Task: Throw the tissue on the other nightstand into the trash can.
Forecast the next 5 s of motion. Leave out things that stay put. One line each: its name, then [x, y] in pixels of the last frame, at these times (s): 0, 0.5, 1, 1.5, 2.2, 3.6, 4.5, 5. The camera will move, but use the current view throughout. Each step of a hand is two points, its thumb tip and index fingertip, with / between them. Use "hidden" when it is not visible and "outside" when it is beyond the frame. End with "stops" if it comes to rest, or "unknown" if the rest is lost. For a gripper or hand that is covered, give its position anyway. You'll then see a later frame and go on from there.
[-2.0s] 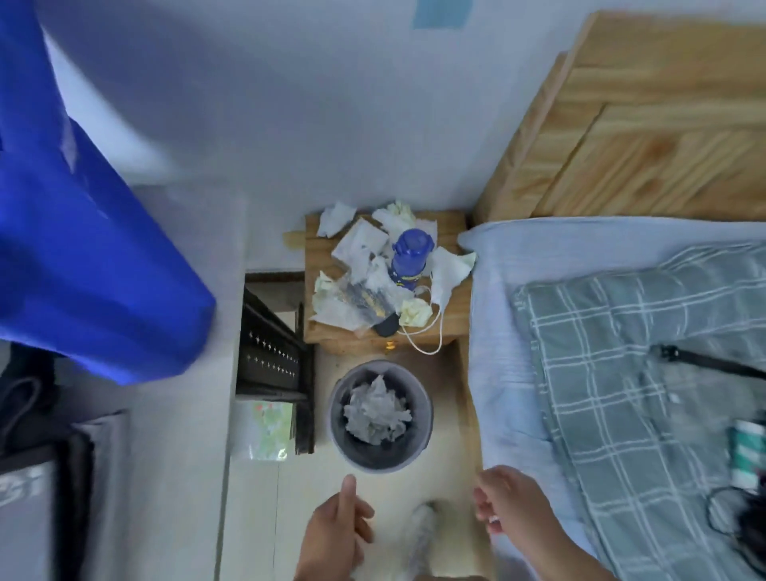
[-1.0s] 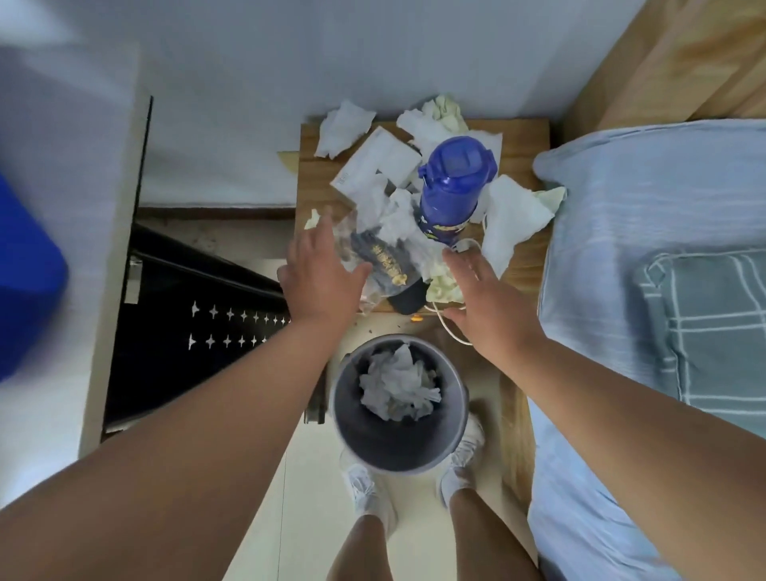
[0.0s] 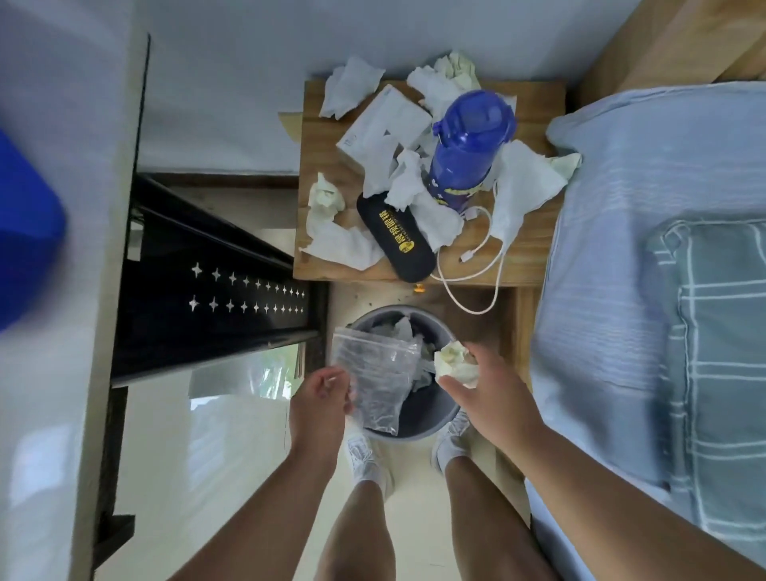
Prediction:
clear plastic bag: [377, 375] [395, 354] [395, 354] [395, 354] [395, 354] hidden hidden hidden
crumpled yellowish tissue: [455, 363] [430, 346] [430, 346] [430, 346] [430, 346] hidden hidden hidden
long white tissue: [342, 244] [342, 244] [342, 244] [354, 248] [363, 283] hidden hidden hidden
large white tissue: [522, 186] [522, 186] [522, 186] [538, 175] [544, 263] hidden hidden hidden
small white tissue: [378, 165] [378, 165] [378, 165] [378, 165] [378, 165] [378, 165] [371, 156] [346, 268]
white tissue: [437, 223] [437, 223] [437, 223] [437, 223] [437, 223] [437, 223] [435, 210] [476, 288]
left hand: [343, 379]/[347, 372] [372, 376]/[360, 361] [359, 256]/[333, 228] [353, 248]/[335, 221] [330, 290]/[340, 287] [388, 255]/[389, 249] [361, 165]/[373, 158] [336, 281]/[349, 279]
right hand: [442, 374]/[460, 340] [450, 371]/[470, 342] [517, 223]/[538, 190] [515, 214]/[511, 225] [564, 279]/[587, 328] [508, 275]/[497, 275] [453, 224]/[458, 244] [476, 326]/[488, 353]

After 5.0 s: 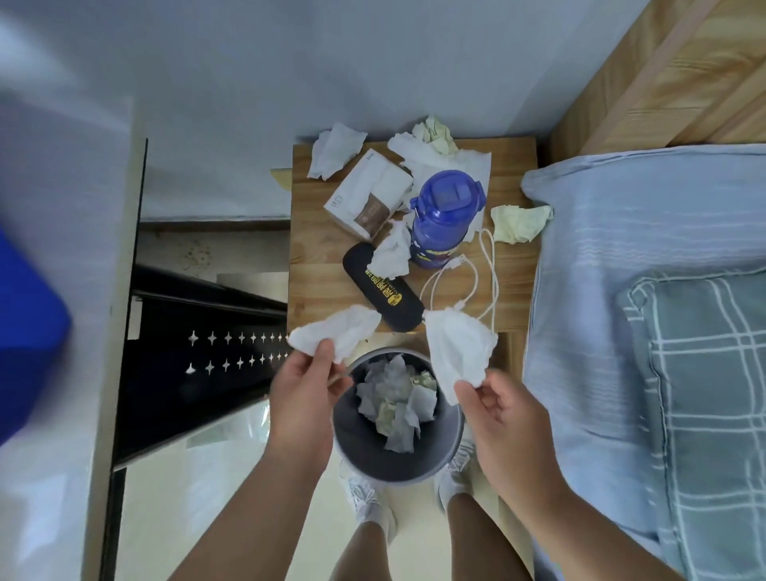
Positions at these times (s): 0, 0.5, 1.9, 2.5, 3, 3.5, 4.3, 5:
small white tissue: [335, 331] [359, 423] hidden hidden hidden hidden hidden hidden
white tissue: [458, 347] [430, 418] hidden hidden hidden hidden hidden hidden
crumpled white tissue: [391, 252] [391, 252] [398, 247] [369, 316] [358, 431] [378, 406] hidden hidden
pale yellow tissue: [519, 223] [519, 223] [498, 224] [502, 305] [445, 433] [422, 412] hidden hidden
white tissue sheet: [414, 153] [414, 153] [414, 153] [414, 153] [414, 153] [414, 153] [414, 153] [448, 166]
large white tissue sheet: [472, 169] [472, 169] [472, 169] [472, 169] [472, 169] [472, 169] [472, 169] [457, 201]
left hand: [326, 343]/[339, 341] [350, 436]/[354, 435] [397, 260]/[400, 228] [360, 319]/[365, 306] [352, 433]/[356, 430] [372, 435]/[371, 430] [383, 162]/[386, 154] [415, 182]/[428, 180]
right hand: [460, 386]/[473, 413] [437, 429]/[439, 443] [490, 240]/[506, 208] [496, 309]/[505, 291] [440, 437]/[442, 425] [434, 426]/[446, 408] [493, 162]/[487, 150] [481, 192]/[479, 184]

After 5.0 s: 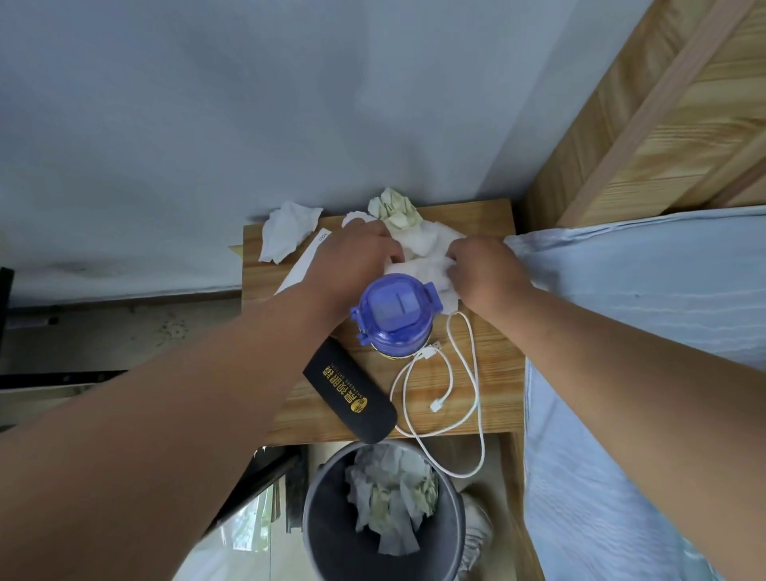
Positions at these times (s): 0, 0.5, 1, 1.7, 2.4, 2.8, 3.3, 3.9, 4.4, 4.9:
white tissue sheet: [415, 237] [417, 235] [315, 248] [316, 498] [367, 516] stops
large white tissue sheet: [431, 271] [430, 265] [485, 255] outside [391, 465] stops
narrow white tissue strip: hidden hidden [388, 241] [388, 241] [388, 241] [388, 241] [388, 241] [419, 243] [386, 208] [292, 429]
wrinkled white tissue: hidden hidden [426, 273] [426, 273] [426, 273] [426, 273] [426, 273] [426, 271] [460, 253] [503, 463]
left hand: [376, 261]/[392, 256] [396, 251]/[407, 250] [285, 237]/[270, 225] outside [342, 578]/[343, 551] [308, 486]/[322, 495] [350, 244]/[357, 230] [383, 238]/[406, 191] [348, 222]/[350, 215] [294, 463]/[296, 461]
right hand: [454, 265]/[453, 253] [451, 251]/[445, 248] [541, 220]/[529, 235] outside [430, 552]/[432, 541] [490, 456]/[476, 461] [452, 235]/[454, 217] [429, 274]/[444, 229] [485, 261]/[482, 249] [547, 472]/[550, 469]

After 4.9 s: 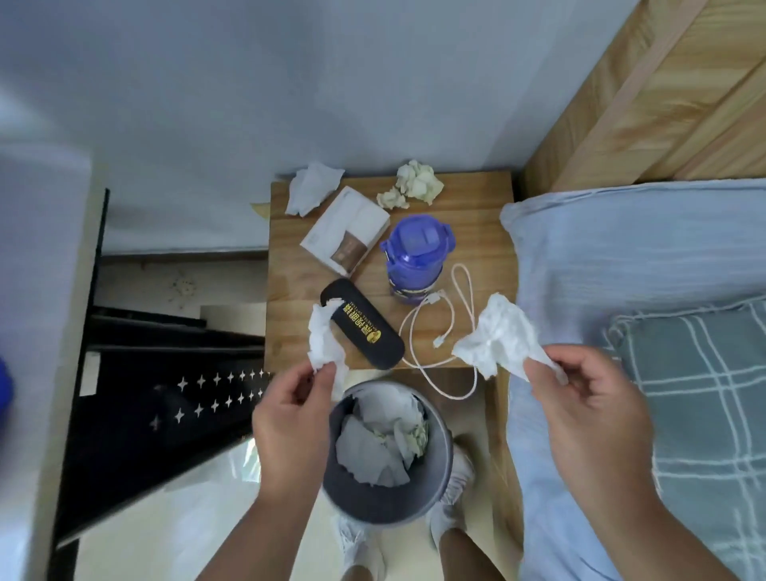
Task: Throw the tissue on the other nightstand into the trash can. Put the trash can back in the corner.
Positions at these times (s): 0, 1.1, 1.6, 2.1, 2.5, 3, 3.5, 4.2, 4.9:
gray trash can: [382, 453] [382, 453] [382, 453] [382, 453] [382, 453] [382, 453] [382, 453] [382, 453] [386, 494]
folded white tissue: [312, 188] [312, 188] [312, 188] [326, 178] [320, 178] [315, 196] [348, 391] [377, 463] hidden
yellowish tissue wad: [415, 183] [415, 183] [415, 183] [407, 181] [391, 198] [479, 190] [471, 420] [400, 442] hidden
left hand: [328, 365]/[330, 363] [347, 434]/[351, 430] [306, 187]/[304, 182] [341, 188]/[314, 171] [309, 186]/[307, 177] [313, 213]/[315, 211] [344, 409]/[339, 403] [326, 465]/[324, 460] [308, 546]/[315, 516]
right hand: [529, 366]/[531, 361] [452, 398]/[446, 408] [447, 177]/[445, 175] [396, 207]/[411, 158] [401, 197]/[396, 184] [476, 202]/[469, 194] [463, 429]/[463, 412] [430, 483]/[436, 467] [469, 541]/[464, 530]

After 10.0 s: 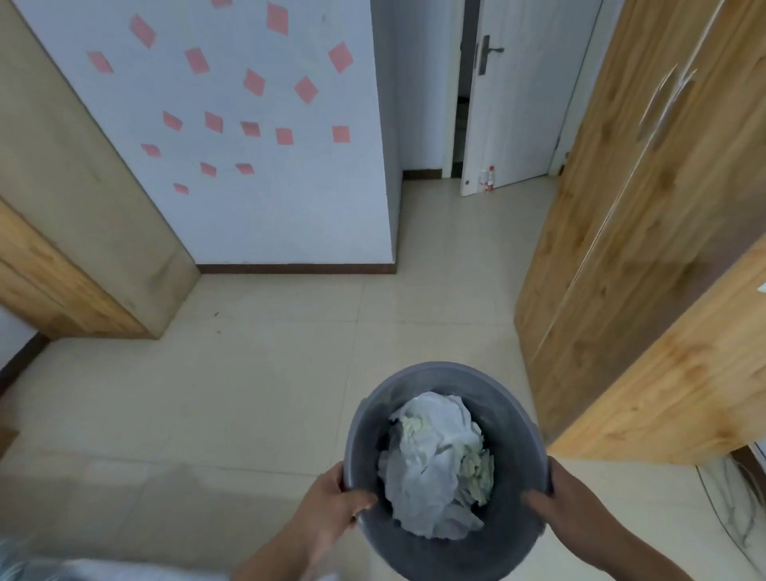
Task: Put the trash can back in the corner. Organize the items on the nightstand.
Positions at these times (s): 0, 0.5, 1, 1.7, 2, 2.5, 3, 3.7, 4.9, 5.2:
gray trash can: [446, 477] [387, 283] [367, 212] [329, 183] [325, 207] [334, 254] [336, 256] [307, 175] hidden hidden
left hand: [370, 510]/[376, 483] [346, 310]/[344, 305] [333, 228]/[333, 227] [306, 199]/[303, 197] [304, 221]/[304, 221] [317, 268]/[316, 268] [322, 263]/[319, 265] [275, 189]/[284, 192] [487, 296]/[480, 291] [511, 332]/[500, 326]
right hand: [525, 500]/[519, 474] [439, 277]/[434, 271] [402, 209]/[405, 205] [358, 181]/[356, 177] [352, 206]/[354, 206] [354, 251]/[355, 254] [353, 252]/[358, 258] [327, 168]/[331, 180] [344, 270]/[348, 267] [364, 311]/[367, 306]

